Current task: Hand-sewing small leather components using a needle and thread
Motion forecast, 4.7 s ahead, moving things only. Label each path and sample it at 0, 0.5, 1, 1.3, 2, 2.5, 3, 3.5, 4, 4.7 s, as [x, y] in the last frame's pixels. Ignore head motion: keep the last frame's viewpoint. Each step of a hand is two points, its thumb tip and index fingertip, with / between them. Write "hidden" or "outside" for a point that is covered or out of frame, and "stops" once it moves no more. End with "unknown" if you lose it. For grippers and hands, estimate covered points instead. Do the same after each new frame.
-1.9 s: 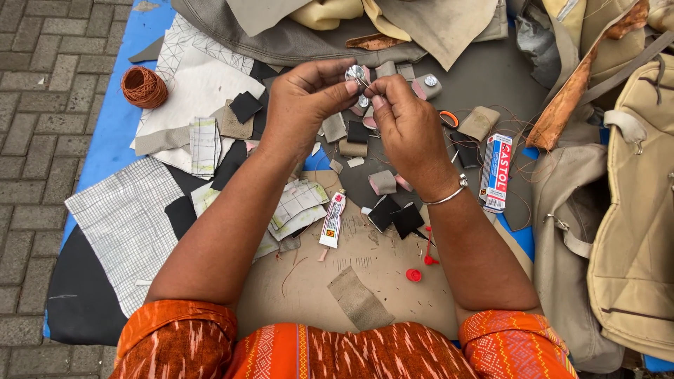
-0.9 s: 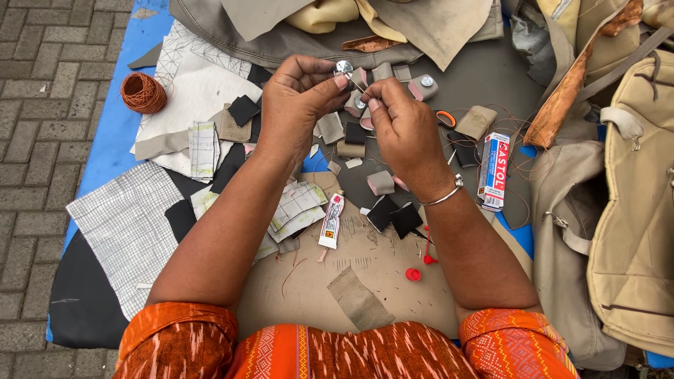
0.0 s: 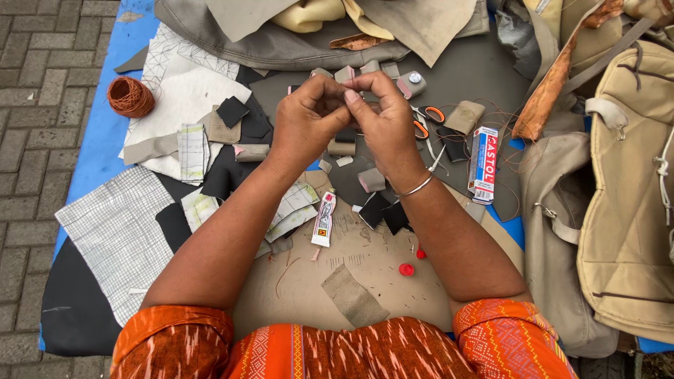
sewing needle with thread: [352, 72] [374, 71] [417, 51] [437, 45] [506, 25] [463, 26] [402, 52] [356, 72] [339, 80] [344, 82]
shiny silver button: [353, 98] [358, 111] [362, 111] [350, 97] [331, 81] [323, 67] [326, 70] [341, 75] [322, 63] [328, 70]
left hand: [353, 106]/[345, 105] [356, 119]/[354, 109] [360, 119]/[355, 105] [347, 106]/[341, 94] [327, 89]/[322, 79] [321, 75]/[310, 67] [323, 80]/[310, 70] [340, 85]/[323, 77] [319, 70]/[311, 56] [325, 78]/[319, 61]
right hand: [349, 93]/[348, 87] [373, 74]/[374, 74] [405, 59]/[408, 57] [422, 49]/[425, 48] [492, 37]/[489, 36] [456, 55]/[454, 52] [503, 41]/[507, 38] [370, 88]/[354, 75] [363, 98]/[352, 91] [363, 99]/[352, 91]

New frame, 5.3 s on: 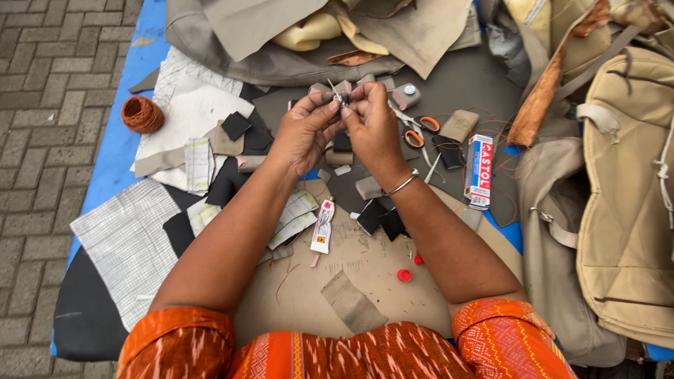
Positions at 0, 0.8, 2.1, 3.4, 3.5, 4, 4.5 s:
sewing needle with thread: [333, 88] [343, 70] [454, 37] hidden hidden hidden hidden
shiny silver button: [339, 98] [356, 97] hidden hidden hidden [379, 123] hidden
left hand: [336, 101]/[333, 96] [350, 96]/[344, 87] [363, 116]/[362, 101] [344, 123]/[342, 95] [329, 128]/[324, 104] [324, 148]/[322, 123] [354, 183]/[369, 149]
right hand: [349, 108]/[353, 96] [369, 93]/[370, 93] [445, 44]/[438, 52] [456, 49]/[441, 50] [448, 53]/[434, 54] [486, 49]/[502, 78] [487, 53]/[516, 83]

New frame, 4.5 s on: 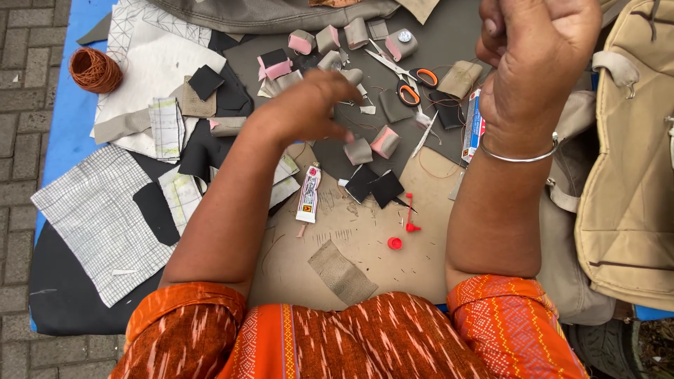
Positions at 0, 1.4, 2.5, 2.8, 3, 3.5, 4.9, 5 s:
sewing needle with thread: hidden [407, 15] [395, 14] [376, 57] [361, 85] [389, 31] hidden hidden
folded grey leather piece with pink lining: hidden [255, 83] hidden hidden [254, 79] [253, 49] [301, 41] [311, 32]
grey leather roll with pink core: [385, 141] [388, 137] [373, 83] [364, 94] [362, 102] [378, 47] [381, 60] [381, 60]
grey leather roll with pink core: [358, 152] hidden [348, 85] [347, 79] [347, 79] [347, 79] hidden hidden
left hand: [343, 145]/[360, 107] [385, 157]/[397, 109] [319, 38]/[312, 8] [275, 91]/[247, 55] [265, 100]/[250, 70] [253, 46]/[256, 50] [287, 21]/[309, 18] [293, 16]/[312, 7]
right hand: outside/[535, 18] [407, 46]/[406, 41] [390, 40]/[393, 43] [363, 82]/[380, 67] [354, 110]/[371, 93] [375, 41]/[389, 50] [426, 12]/[416, 20] [399, 24]/[383, 23]

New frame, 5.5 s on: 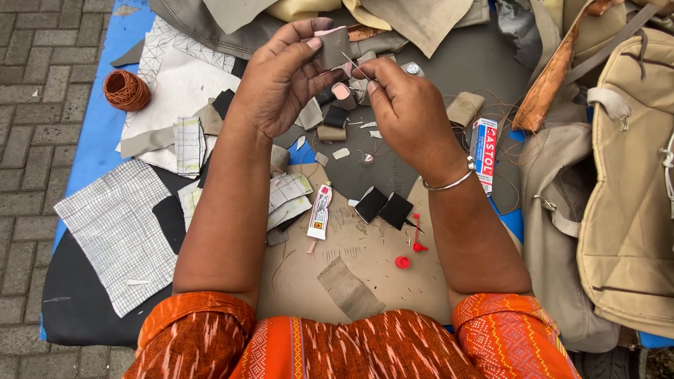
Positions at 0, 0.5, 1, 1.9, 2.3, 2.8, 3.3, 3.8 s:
sewing needle with thread: [354, 64] [375, 61] [380, 52] [381, 45] [364, 58] [367, 56] [373, 56] [372, 64]
shiny silver button: [368, 159] [381, 156] [389, 145] [388, 147] [394, 148] [396, 145] [399, 146] [393, 149]
folded grey leather piece with pink lining: [333, 48] [336, 50] [361, 63] [362, 53] [348, 44] [348, 42] [347, 40] [355, 51]
left hand: [319, 44]/[327, 24] [332, 62]/[325, 25] [354, 77]/[351, 44] [358, 68]/[348, 36] [334, 49]/[334, 34] [341, 50]/[337, 33] [342, 51]/[339, 30] [349, 60]/[347, 35]
right hand: [372, 85]/[358, 69] [374, 75]/[371, 58] [374, 70]/[372, 54] [386, 62]/[386, 46] [386, 71]/[376, 65] [388, 70]/[378, 64] [396, 70]/[384, 66] [394, 75]/[387, 66]

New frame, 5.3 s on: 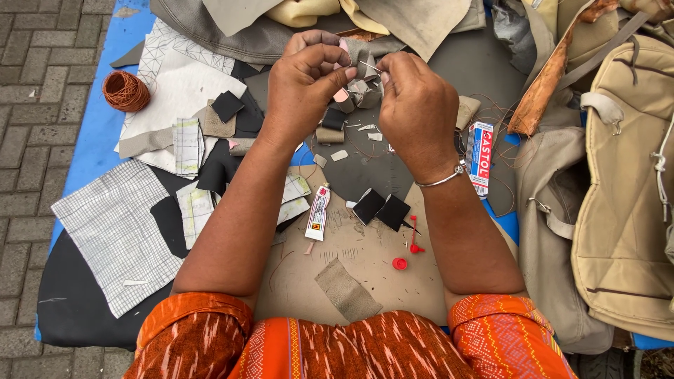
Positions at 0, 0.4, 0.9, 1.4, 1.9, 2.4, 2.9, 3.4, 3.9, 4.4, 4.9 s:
sewing needle with thread: [371, 66] [370, 70] [375, 69] [376, 69] [377, 72] [379, 76] [373, 69] [366, 71] [371, 71] [371, 76] [371, 80]
folded grey leather piece with pink lining: [354, 57] [355, 61] [361, 62] [364, 63] [364, 65] [366, 67] [364, 68] [361, 69] [364, 69] [357, 68] [358, 70]
left hand: [355, 73]/[349, 66] [360, 77]/[356, 73] [361, 74]/[358, 68] [355, 70]/[355, 66] [357, 71]/[354, 68] [357, 71]/[359, 65] [353, 68]/[353, 64] [347, 63]/[346, 63] [350, 68]/[349, 62] [343, 63]/[344, 59] [344, 66]/[345, 62]

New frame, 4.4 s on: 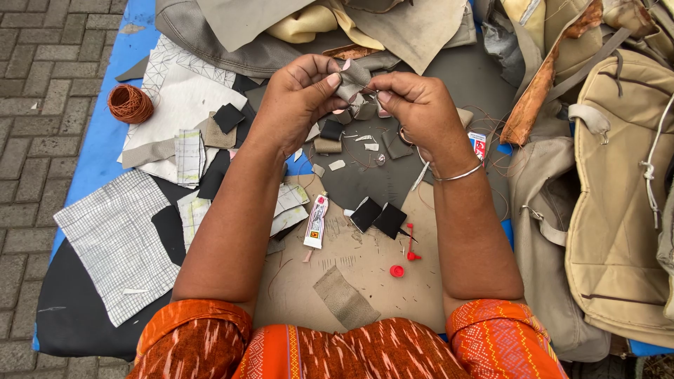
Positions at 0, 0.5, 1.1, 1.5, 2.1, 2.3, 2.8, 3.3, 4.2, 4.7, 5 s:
sewing needle with thread: [366, 88] [366, 93] [359, 86] [361, 88] [363, 90] [363, 85] [363, 87] [363, 89] [359, 88] [358, 79] [347, 80]
folded grey leather piece with pink lining: [353, 81] [353, 83] [353, 80] [353, 84] [356, 86] [357, 83] [357, 83] [357, 88] [354, 84] [355, 75] [338, 71]
left hand: [339, 77]/[340, 73] [341, 80]/[342, 76] [340, 78]/[340, 76] [341, 78]/[342, 77] [345, 80]/[345, 77] [343, 80]/[345, 74] [347, 84]/[348, 74] [353, 82]/[354, 78] [344, 77]/[347, 76] [345, 74]/[344, 66] [335, 71]/[322, 61]
right hand: [378, 97]/[368, 83] [381, 105]/[372, 87] [373, 93]/[372, 88] [370, 93]/[368, 94] [374, 98]/[367, 98] [373, 91]/[368, 95] [369, 89]/[368, 97] [370, 88]/[365, 98] [369, 90]/[363, 103] [367, 87]/[360, 91] [358, 96]/[350, 94]

